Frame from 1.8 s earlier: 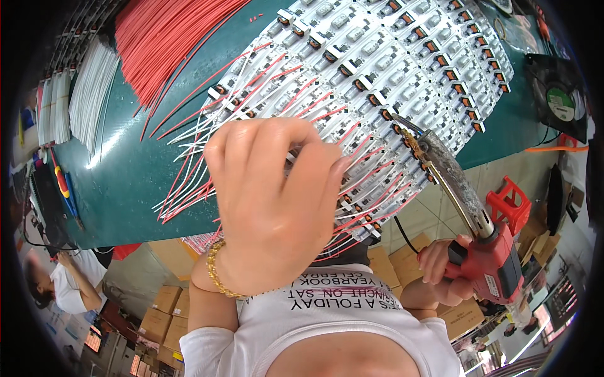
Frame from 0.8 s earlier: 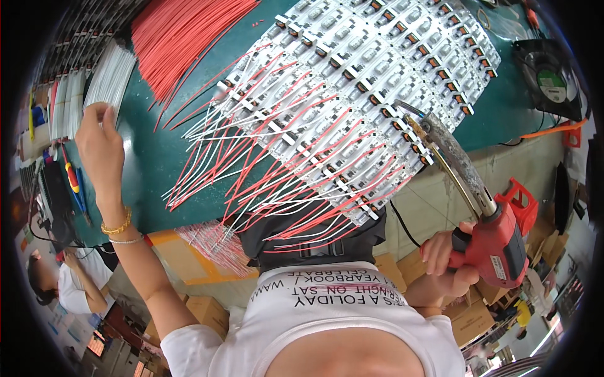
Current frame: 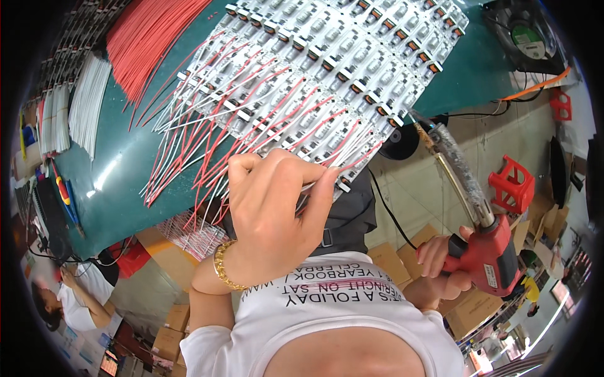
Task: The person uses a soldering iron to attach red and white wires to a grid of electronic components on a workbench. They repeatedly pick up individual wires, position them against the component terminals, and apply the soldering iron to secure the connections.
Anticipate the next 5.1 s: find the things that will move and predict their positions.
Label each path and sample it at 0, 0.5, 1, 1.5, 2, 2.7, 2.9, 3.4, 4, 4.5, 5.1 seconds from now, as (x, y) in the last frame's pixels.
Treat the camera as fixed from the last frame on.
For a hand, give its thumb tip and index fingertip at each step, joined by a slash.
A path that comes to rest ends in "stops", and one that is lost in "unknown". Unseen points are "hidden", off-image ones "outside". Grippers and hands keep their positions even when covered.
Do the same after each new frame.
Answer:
red soldering gun: (486, 240) (468, 246) (470, 256) (514, 237) (565, 227) (441, 96) (429, 97) (451, 110) (455, 127) (438, 133) (477, 152)
panel of white circuit boards: (319, 75) (319, 75) (319, 75) (356, 63) (286, 113) (285, 127) stops
small bunch of white wires: (338, 162) (365, 168) (358, 181) (367, 101) (280, 79) (184, 71) (182, 72) (181, 71) (192, 82) (197, 83) (196, 91)
left hand: (325, 174)/(321, 181) (345, 183)/(341, 192) (340, 197)/(336, 206) (348, 109)/(350, 78) (215, 187)/(205, 182) (175, 88)/(170, 95) (175, 91)/(166, 97) (170, 89)/(165, 93) (185, 98)/(172, 102) (186, 102)/(175, 105) (184, 107)/(175, 111)
right hand: (464, 298)/(462, 226) (448, 293)/(444, 240) (453, 301)/(453, 243) (478, 280)/(488, 215) (514, 290)/(535, 205) (446, 217)/(418, 138) (420, 217)/(413, 145) (432, 240)/(426, 136) (441, 245)/(418, 152) (409, 251)/(421, 158) (445, 269)/(428, 165)

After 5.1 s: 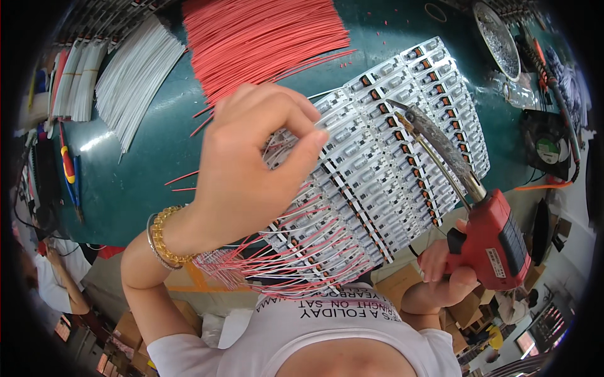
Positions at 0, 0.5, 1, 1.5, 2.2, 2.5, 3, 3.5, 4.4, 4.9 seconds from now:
red soldering gun: (488, 217) (467, 217) (478, 222) (470, 226) (478, 225) (484, 222) (489, 210) (483, 189) (470, 180) (471, 180)
small bunch of white wires: (326, 127) (329, 135) (327, 131) (336, 149) hidden hidden hidden hidden hidden hidden
single white wire: (318, 95) (318, 95) (318, 95) (318, 95) (318, 95) (318, 95) (318, 95) (327, 93) (339, 88) (344, 88)
left hand: (307, 135)/(298, 136) (311, 142)/(303, 143) (308, 141)/(302, 139) (317, 153)/(315, 154) (312, 139)/(314, 135) (277, 104)/(280, 96) (291, 94)/(300, 79) (299, 88)/(304, 76) (325, 88)/(316, 83) (331, 90)/(317, 92)
right hand: (467, 281)/(452, 219) (452, 274)/(443, 225) (461, 282)/(452, 219) (455, 282)/(445, 231) (458, 284)/(449, 221) (463, 278)/(453, 218) (465, 269)/(459, 208) (462, 257)/(453, 192) (457, 244)/(452, 191) (444, 245)/(452, 197)

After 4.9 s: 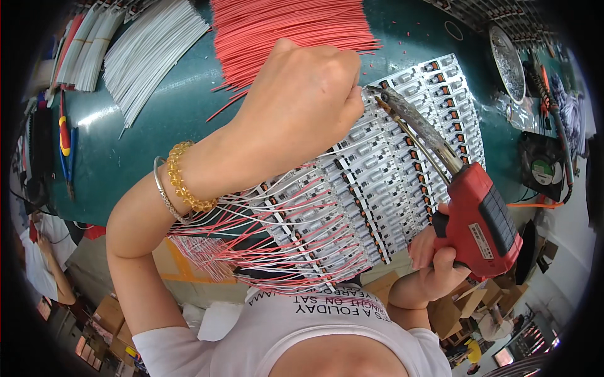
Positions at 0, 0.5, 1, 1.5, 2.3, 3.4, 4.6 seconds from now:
red soldering gun: (471, 191) (483, 200) (478, 214) (483, 231) (486, 231) (466, 252) (452, 248)
single white wire: (364, 90) (365, 89) (355, 87) (285, 107) stops
small bunch of white wires: hidden hidden hidden hidden (168, 81) (316, 145) (322, 144)
left hand: (350, 89)/(337, 89) (349, 90)/(338, 89) (347, 89)/(335, 86) (178, 47)/(170, 47) (149, 64)/(144, 63) (369, 146)/(367, 148) (372, 140)/(365, 144)
right hand: (442, 250)/(451, 206) (456, 260)/(460, 209) (456, 268)/(454, 217) (462, 272)/(457, 228) (469, 269)/(461, 224) (447, 299)/(438, 246) (436, 302)/(433, 243)

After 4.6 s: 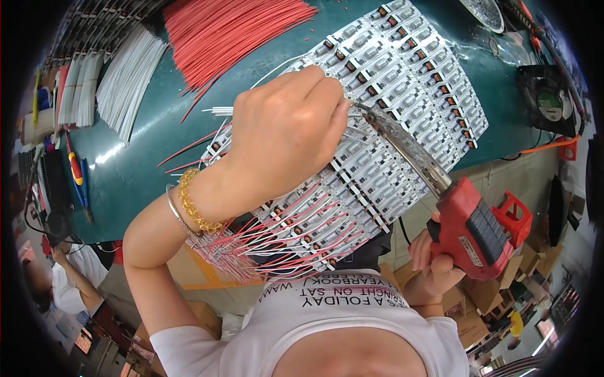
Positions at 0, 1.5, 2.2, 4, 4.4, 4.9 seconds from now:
red soldering gun: (461, 205) (479, 220) (484, 212) (490, 227) (478, 232) (481, 232)
small bunch of white wires: (283, 118) (293, 144) (289, 143) (302, 158) stops
left hand: (335, 103)/(326, 107) (340, 126)/(335, 128) (337, 123)/(333, 127) (349, 148)/(345, 141) (351, 142)/(348, 142) (352, 141)/(349, 141)
right hand: (450, 272)/(441, 204) (461, 276)/(449, 219) (462, 270)/(453, 212) (469, 280)/(459, 220) (463, 287)/(450, 232) (463, 282)/(453, 226)

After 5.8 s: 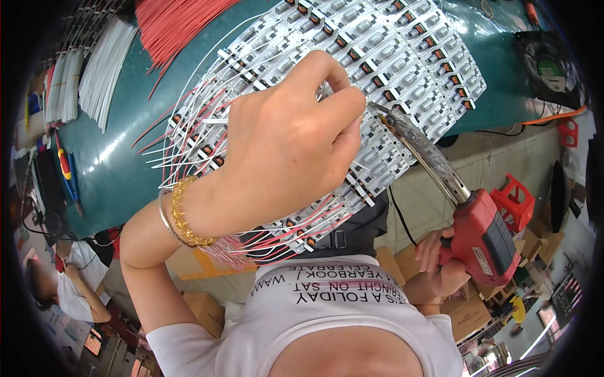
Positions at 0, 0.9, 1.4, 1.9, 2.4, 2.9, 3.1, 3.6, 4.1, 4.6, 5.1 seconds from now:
red soldering gun: (475, 216) (486, 219) (478, 226) (479, 238) (503, 223) (501, 211) (500, 209) (494, 238) (470, 235) (482, 237) (481, 247)
small bunch of white wires: (283, 137) (322, 135) hidden hidden hidden hidden hidden hidden hidden hidden hidden
small bunch of white wires: hidden hidden hidden hidden hidden hidden (88, 42) (364, 151) (366, 144) (370, 140) (379, 152)
left hand: (343, 119)/(341, 119) (336, 134)/(333, 129) (353, 126)/(354, 125) (354, 128)/(352, 128) (135, 40)/(123, 35) (104, 63)/(100, 61) (86, 64)/(87, 55) (349, 159)/(338, 170) (346, 152)/(343, 160) (346, 150)/(344, 158) (362, 165)/(356, 176)
right hand: (459, 268)/(450, 221) (464, 276)/(456, 207) (459, 282)/(449, 217) (445, 290)/(452, 225) (475, 277)/(472, 208) (475, 265)/(468, 199) (477, 262)/(469, 199) (467, 286)/(465, 221) (447, 287)/(444, 231) (455, 288)/(452, 225) (461, 294)/(457, 232)

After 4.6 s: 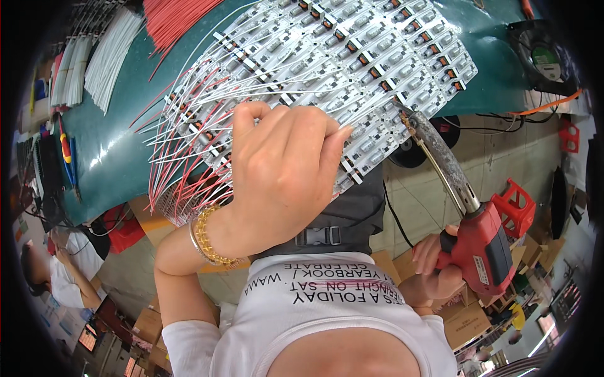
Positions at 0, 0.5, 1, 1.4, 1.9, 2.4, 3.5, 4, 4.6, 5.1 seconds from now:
red soldering gun: (479, 226) (479, 237) (464, 237) (478, 237) (475, 248) (467, 245) (505, 179) (502, 157) (506, 154) (514, 140)
small bunch of white wires: (354, 120) (364, 131) (363, 136) (365, 135) (379, 146) (376, 150) hidden hidden hidden hidden
small bunch of red wires: hidden hidden hidden hidden hidden hidden hidden outside (201, 4) (170, 29)
left hand: (331, 131)/(328, 137) (347, 145)/(340, 155) (348, 148)/(340, 158) (347, 145)/(339, 154) (358, 152)/(351, 164) (354, 152)/(350, 166) (122, 56)/(115, 55) outside outside/(162, 2) (194, 6)/(184, 12)
right hand: (452, 280)/(447, 215) (460, 287)/(453, 223) (446, 287)/(443, 239) (451, 286)/(449, 223) (455, 294)/(454, 233) (446, 294)/(445, 240) (484, 234)/(475, 174) (479, 213)/(471, 154) (482, 209)/(470, 146) (492, 212)/(477, 131)

